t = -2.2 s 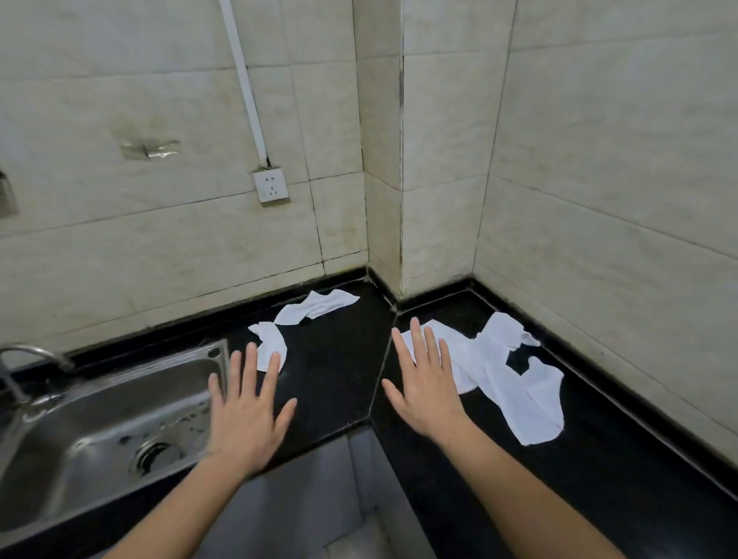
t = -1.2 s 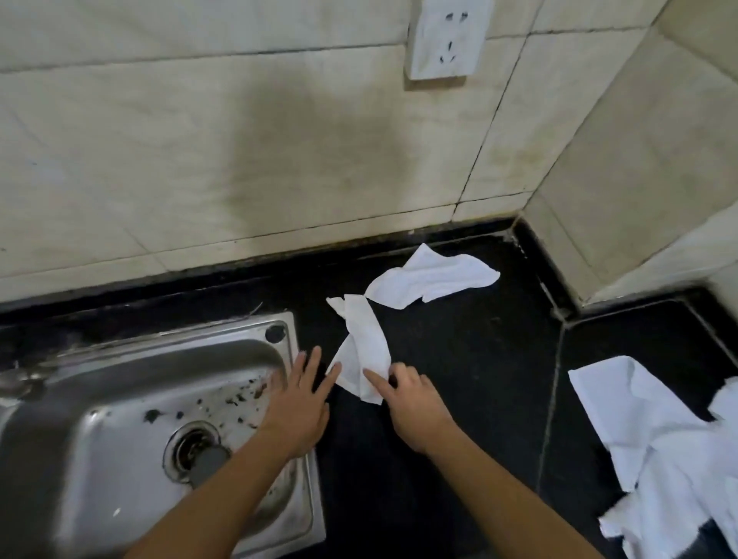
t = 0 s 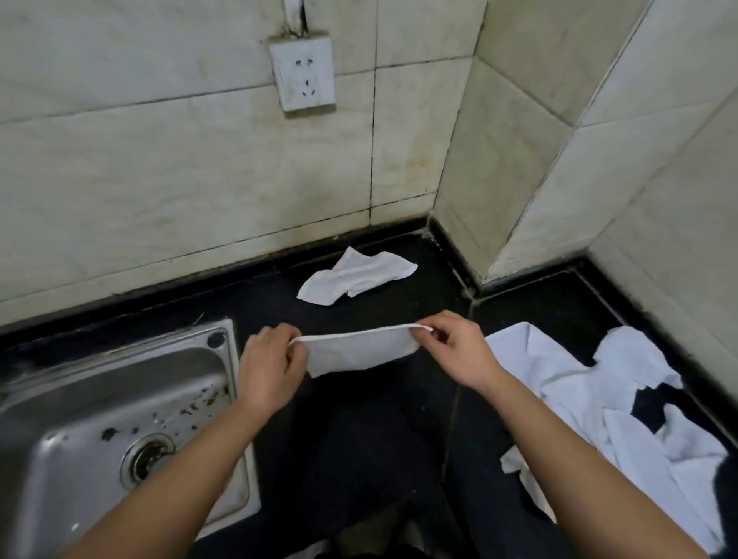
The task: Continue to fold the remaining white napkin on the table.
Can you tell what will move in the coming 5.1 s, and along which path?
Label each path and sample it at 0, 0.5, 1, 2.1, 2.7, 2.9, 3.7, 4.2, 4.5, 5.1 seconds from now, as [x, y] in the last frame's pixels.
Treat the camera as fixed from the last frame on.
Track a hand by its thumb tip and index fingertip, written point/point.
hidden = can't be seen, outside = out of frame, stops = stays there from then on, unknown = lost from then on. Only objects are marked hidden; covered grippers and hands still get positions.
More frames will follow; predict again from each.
white cloth napkin: [360, 349] [367, 299] [358, 419] [357, 391] [350, 391] [348, 391] [354, 402] [347, 410] [364, 390] [370, 396]
left hand: [299, 341]/[298, 346] [299, 283]/[304, 279] [303, 506]/[309, 491] [304, 366]/[304, 363] [338, 387]/[331, 360] [337, 389]/[332, 360] [330, 413]/[312, 386] [341, 376]/[336, 333] [360, 340]/[364, 333] [345, 465]/[350, 450]
right hand: [415, 330]/[411, 330] [435, 280]/[428, 273] [423, 479]/[415, 466] [405, 364]/[406, 370] [356, 388]/[362, 359] [354, 388]/[360, 359] [395, 401]/[408, 406] [385, 388]/[384, 383] [389, 353]/[386, 347] [401, 441]/[395, 438]

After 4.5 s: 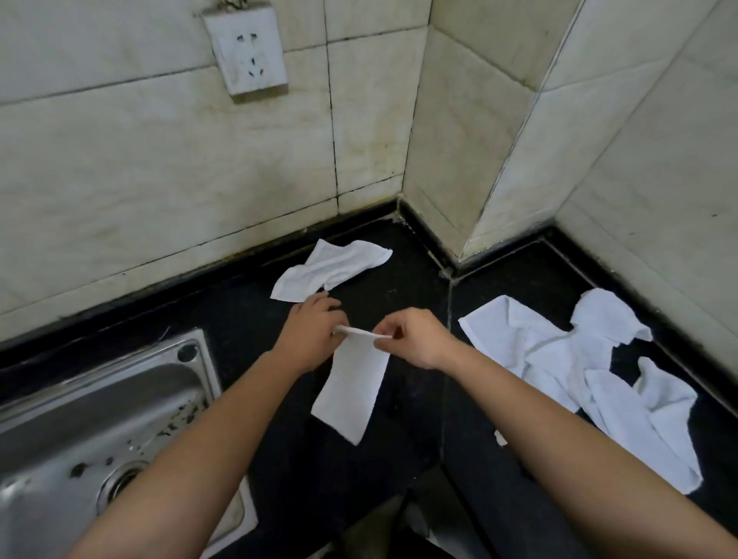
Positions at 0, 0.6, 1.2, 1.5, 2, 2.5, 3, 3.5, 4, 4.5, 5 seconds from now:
white cloth napkin: [353, 384] [360, 389] [360, 421] [362, 426] [357, 394] [357, 392] [355, 391] [355, 405] [350, 425] [363, 397] [391, 376]
left hand: [343, 333]/[347, 325] [343, 463]/[345, 447] [344, 485]/[343, 476] [347, 490]/[347, 481] [332, 385]/[331, 381] [330, 376]/[323, 373] [343, 412]/[333, 365] [337, 397]/[317, 378] [340, 415]/[323, 367] [356, 394]/[357, 382] [368, 385]/[370, 360]
right hand: [375, 342]/[371, 336] [397, 429]/[390, 427] [393, 478]/[390, 461] [392, 487]/[391, 467] [373, 372]/[376, 370] [377, 364]/[380, 353] [367, 422]/[370, 369] [385, 401]/[394, 383] [372, 406]/[374, 401] [393, 377]/[396, 380] [427, 391]/[404, 352]

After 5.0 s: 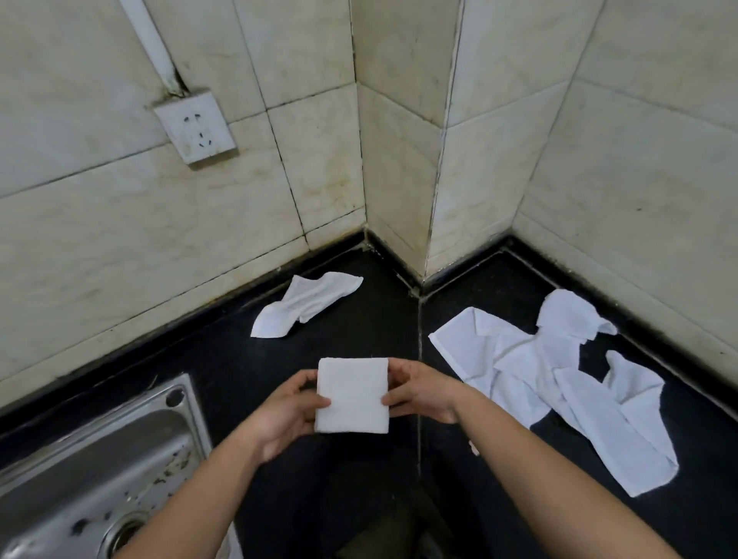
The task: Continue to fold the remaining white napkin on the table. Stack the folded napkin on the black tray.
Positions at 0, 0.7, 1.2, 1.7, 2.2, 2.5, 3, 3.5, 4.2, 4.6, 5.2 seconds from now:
white cloth napkin: [352, 395] [416, 430] outside hidden hidden hidden hidden hidden hidden hidden hidden
left hand: [329, 406]/[333, 383] [388, 423]/[399, 401] outside unknown
right hand: [385, 405]/[363, 371] [441, 456]/[438, 414] outside unknown

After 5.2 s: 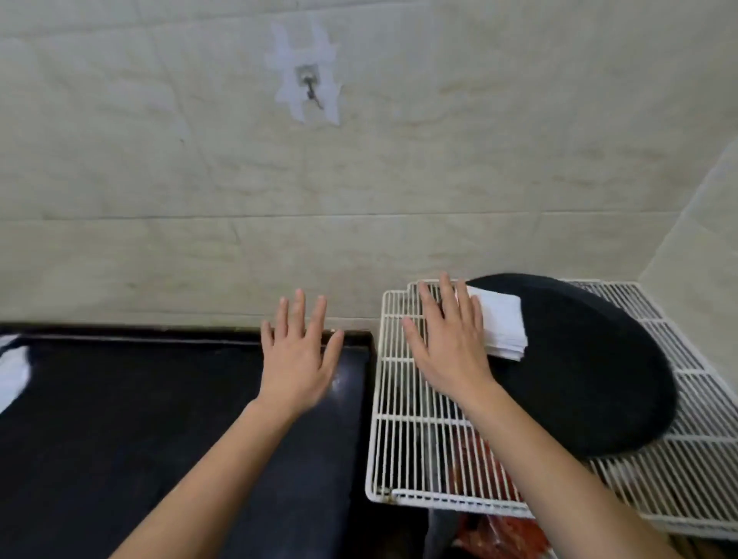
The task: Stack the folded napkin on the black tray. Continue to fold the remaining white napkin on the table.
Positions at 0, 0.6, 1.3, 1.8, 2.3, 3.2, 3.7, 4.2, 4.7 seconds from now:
left hand: [337, 335]/[319, 302] outside outside outside outside outside outside outside outside
right hand: [407, 318]/[422, 282] outside/[11, 416] outside outside outside outside outside outside outside

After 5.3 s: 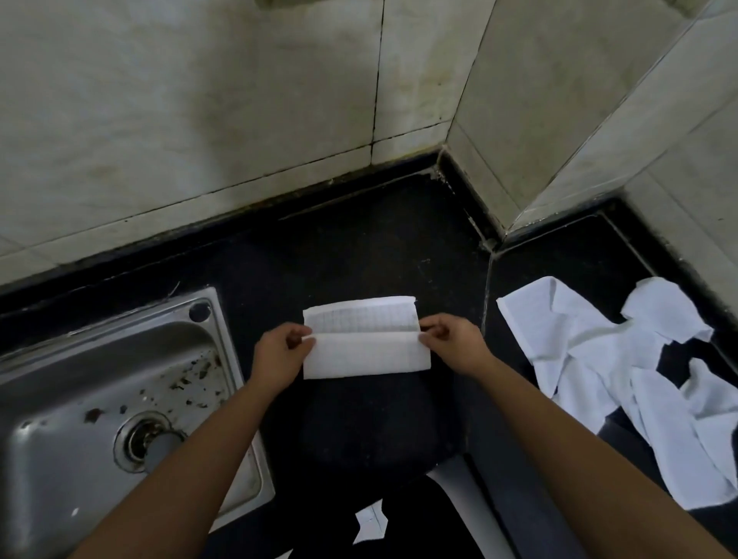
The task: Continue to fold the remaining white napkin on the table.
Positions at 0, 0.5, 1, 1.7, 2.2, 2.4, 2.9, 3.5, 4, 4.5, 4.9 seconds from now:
white cloth napkin: [364, 339] [362, 330] [360, 325] [366, 337] [371, 337] [370, 337] [330, 343] [332, 344] [332, 347] [329, 366] [338, 373]
left hand: [310, 341]/[309, 333] [306, 310]/[303, 306] [351, 331]/[339, 302] [356, 344]/[342, 311] [369, 360]/[356, 307] [369, 361]/[357, 307] [271, 331]/[285, 336] [322, 363]/[312, 317] [321, 373]/[309, 318] [308, 361]/[289, 333] [318, 362]/[325, 311]
right hand: [422, 339]/[419, 326] [410, 295]/[409, 292] [370, 331]/[376, 295] [390, 335]/[412, 300] [408, 324]/[415, 330] [407, 323]/[409, 321] [322, 339]/[324, 321] [345, 357]/[351, 313] [344, 363]/[353, 314] [357, 359]/[363, 355] [354, 367]/[350, 359]

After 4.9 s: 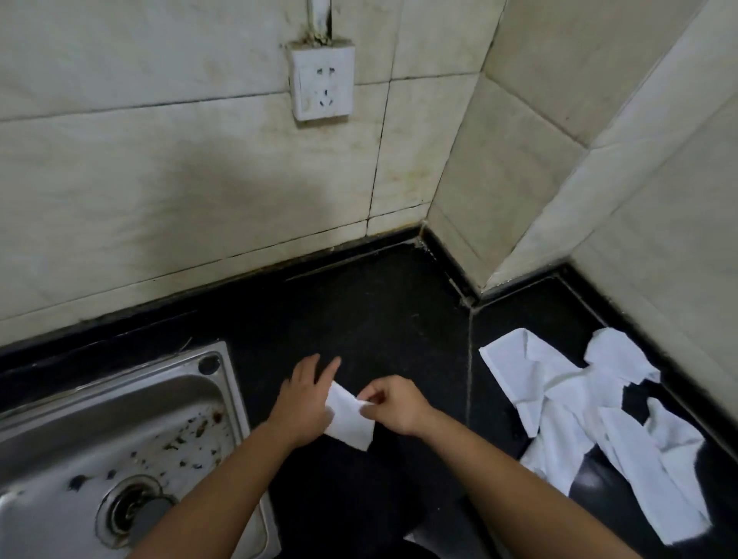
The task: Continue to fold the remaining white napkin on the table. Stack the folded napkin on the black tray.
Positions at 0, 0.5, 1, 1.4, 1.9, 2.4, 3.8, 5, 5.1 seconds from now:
white cloth napkin: [346, 417] [412, 457] outside hidden hidden hidden hidden hidden hidden
left hand: [328, 406]/[334, 357] [401, 402]/[401, 401] outside outside unknown
right hand: [362, 410]/[358, 402] [440, 419]/[443, 420] outside outside unknown

